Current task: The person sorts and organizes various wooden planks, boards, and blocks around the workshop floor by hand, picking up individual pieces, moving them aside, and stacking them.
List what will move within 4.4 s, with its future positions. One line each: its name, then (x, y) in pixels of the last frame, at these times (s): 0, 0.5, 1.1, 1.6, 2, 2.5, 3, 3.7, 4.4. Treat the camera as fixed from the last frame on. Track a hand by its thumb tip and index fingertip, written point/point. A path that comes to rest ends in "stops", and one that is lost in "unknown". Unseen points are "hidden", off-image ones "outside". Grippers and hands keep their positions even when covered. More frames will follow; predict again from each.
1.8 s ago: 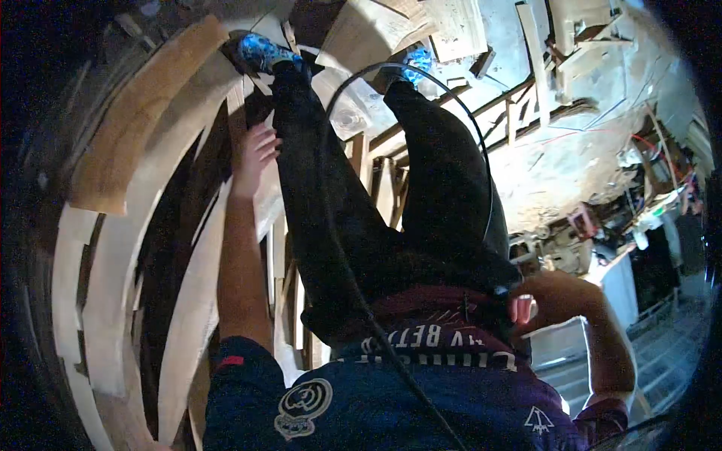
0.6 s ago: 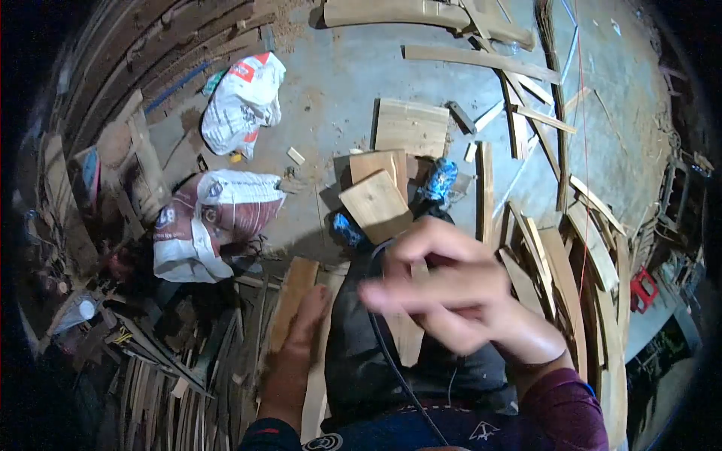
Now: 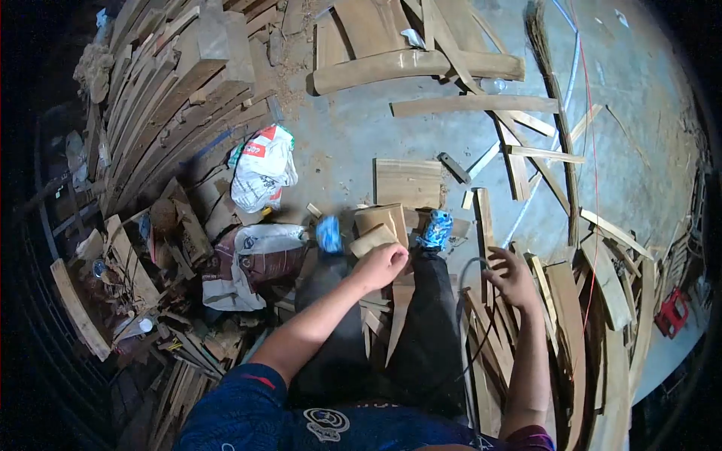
long curved plank with bark edge: (417, 65) (417, 65) (417, 65) (404, 73) (404, 82) (336, 49) (258, 26) (300, 152) (375, 277)
left hand: (404, 257)/(402, 254) (319, 143)/(319, 144) (322, 78)/(315, 85) (321, 69)/(319, 80) (318, 86)/(320, 92) (218, 55)/(213, 44) (154, 20)/outside (178, 258)/(195, 270) (332, 413)/(345, 403)
right hand: (485, 277)/(490, 251) (436, 174)/(449, 163) (402, 142)/(419, 136) (417, 141)/(428, 137) (417, 152)/(427, 149) (437, 132)/(442, 134) (488, 350)/(491, 336) (258, 409)/(265, 397) outside

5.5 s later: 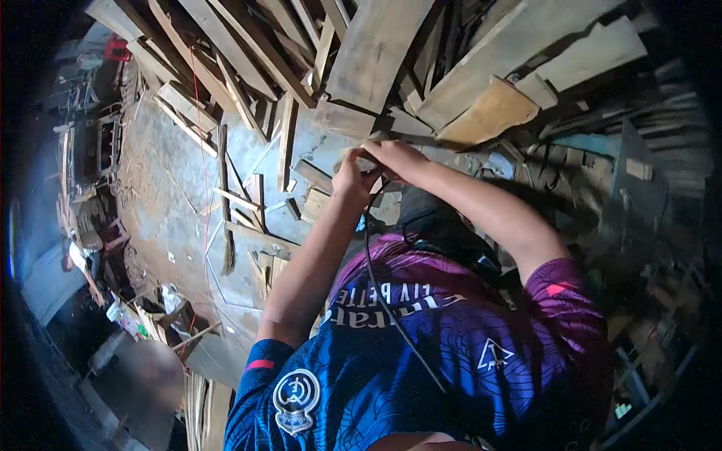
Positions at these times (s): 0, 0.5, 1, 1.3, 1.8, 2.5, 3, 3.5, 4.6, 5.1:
long curved plank with bark edge: (370, 165) (423, 80) (443, 49) (454, 63) stops
stack of short wooden boards: (359, 174) (359, 174) (359, 174) (359, 174) (359, 174) (359, 174) (357, 182) (358, 183) (363, 153) (365, 138)
left hand: (357, 151)/(364, 154) (308, 146)/(313, 170) (321, 229)/(320, 249) (344, 214)/(341, 233) (319, 262)/(319, 272) (342, 241)/(343, 242) (345, 211)/(344, 214) (349, 199)/(348, 202) unknown
right hand: (365, 151)/(369, 154) (455, 44)/(464, 25) (486, 12)/outside (471, 46)/(473, 34) (436, 161)/(433, 156) (375, 176)/(365, 164) (359, 177)/(358, 153) (361, 175)/(365, 151) unknown

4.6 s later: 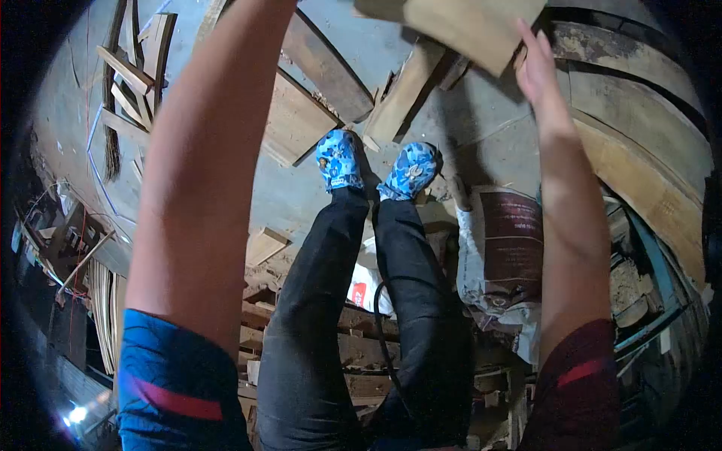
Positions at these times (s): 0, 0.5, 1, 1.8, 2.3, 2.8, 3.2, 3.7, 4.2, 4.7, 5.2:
stack of short wooden boards: (446, 44) (480, 21) (482, 8) outside stops
pale square wooden board: (293, 120) (293, 120) (293, 120) (293, 120) (290, 95) (300, 109) (410, 149) (453, 65) hidden hidden hidden
short dark brown plank: (324, 65) (324, 65) (324, 65) (324, 65) (324, 65) (324, 65) (324, 65) (324, 65) (324, 65) (355, 66) (348, 117)
short pale wood block with rough end: (404, 92) (404, 92) (404, 92) (404, 92) (404, 92) (404, 92) (404, 92) (404, 92) (404, 92) (418, 78) (419, 111)

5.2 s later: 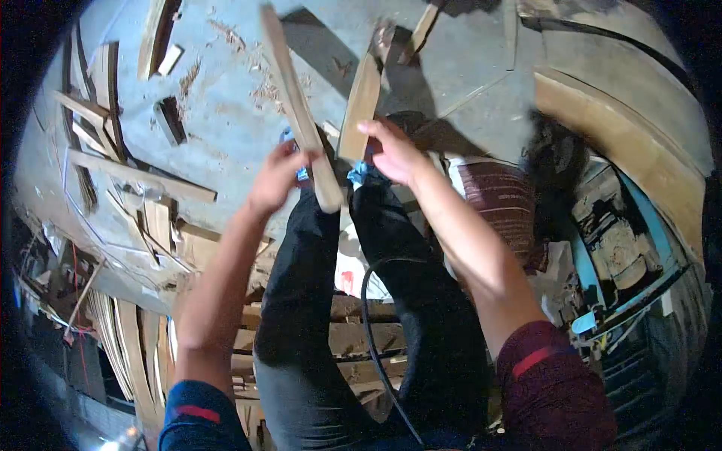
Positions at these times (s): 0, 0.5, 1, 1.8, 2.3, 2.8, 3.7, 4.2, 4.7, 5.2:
short dark brown plank: (299, 110) (419, 168) (418, 184) (385, 185) (338, 179) (194, 272) outside (157, 140) (193, 139) (212, 191)
short pale wood block with rough end: (364, 96) (440, 184) (441, 208) (416, 201) (367, 191) (186, 355) (191, 60) (161, 177) (187, 162) (198, 250)
white face mask: hidden hidden hidden hidden (173, 235) (173, 235) (173, 235) (173, 235) (176, 248) (180, 262)
left hand: (311, 151)/(307, 138) (417, 212)/(417, 208) (440, 217)/(440, 218) (405, 201)/(421, 206) (344, 225)/(387, 216) (177, 397)/(238, 360) (223, 259)/(279, 236) (208, 274)/(218, 250) (204, 304)/(211, 281) (174, 319)/(177, 309)
right hand: (360, 124)/(351, 116) (434, 221)/(419, 205) (448, 225)/(422, 223) (445, 170)/(441, 163) (376, 144)/(366, 163) (120, 274)/(162, 251) (135, 49)/outside (141, 164)/(159, 138) (182, 157)/(198, 125) (182, 253)/(175, 250)

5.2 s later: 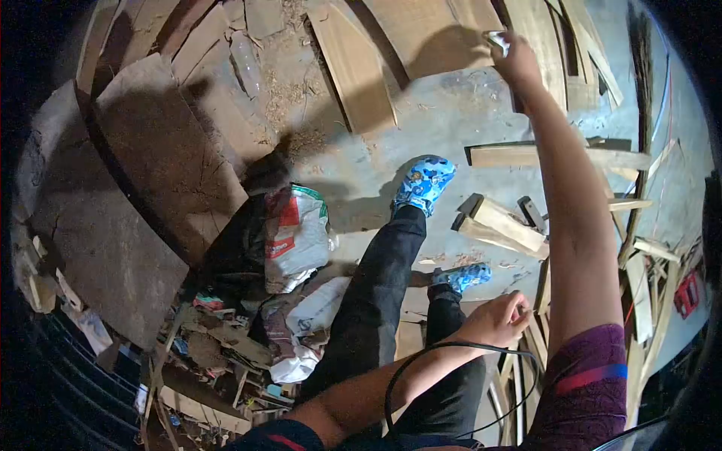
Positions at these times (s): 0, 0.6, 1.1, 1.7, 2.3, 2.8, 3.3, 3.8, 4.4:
white face mask: (498, 43) (485, 87) (356, 179) stops
wide brown wooden slab: (434, 32) (434, 32) (420, 36) (395, 55) (391, 84) (381, 125) (383, 126) (384, 133) (452, 163)
left hand: (530, 314)/(523, 303) (544, 288)/(542, 277) (550, 263)/(541, 247) (523, 280)/(511, 255) (524, 310)/(520, 285) (510, 345)/(499, 342) (510, 353)/(511, 342) (523, 355)/(522, 345) (486, 365)/(482, 363)
right hand: (490, 46)/(502, 33) (469, 101)/(489, 98) (435, 17)/(476, 16) (408, 17)/outside (439, 56)/(462, 58) (394, 93)/(384, 61) (402, 109)/(394, 72) (399, 98)/(405, 74) (421, 177)/(420, 170)

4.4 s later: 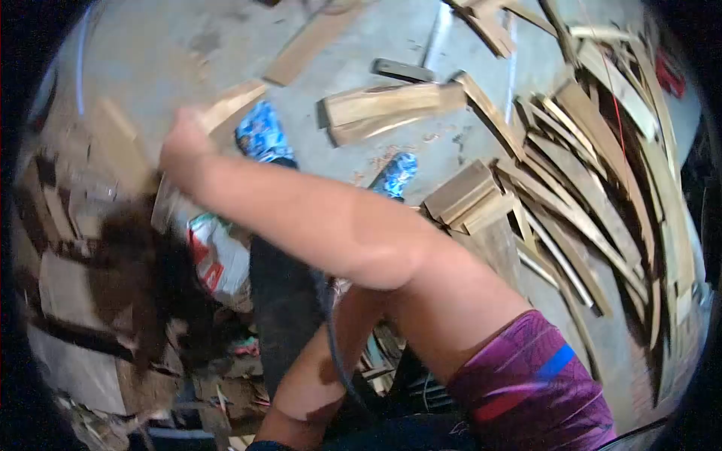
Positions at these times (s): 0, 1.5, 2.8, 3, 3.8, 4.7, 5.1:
wide brown wooden slab: (220, 118) hidden hidden hidden hidden (461, 228) (461, 228)
long wide pale plank: outside outside outside outside outside (250, 82) (251, 82)
left hand: (424, 285)/(425, 280) (428, 259)/(414, 269) (443, 242)/(431, 248) (450, 239)/(441, 241) (364, 194)/(379, 196) (271, 150)/(282, 150) (256, 150)/(282, 150)
right hand: (185, 168)/(189, 160) (486, 212)/(501, 214) (527, 269)/(526, 252) (496, 336)/(498, 338) outside (317, 1)/outside outside

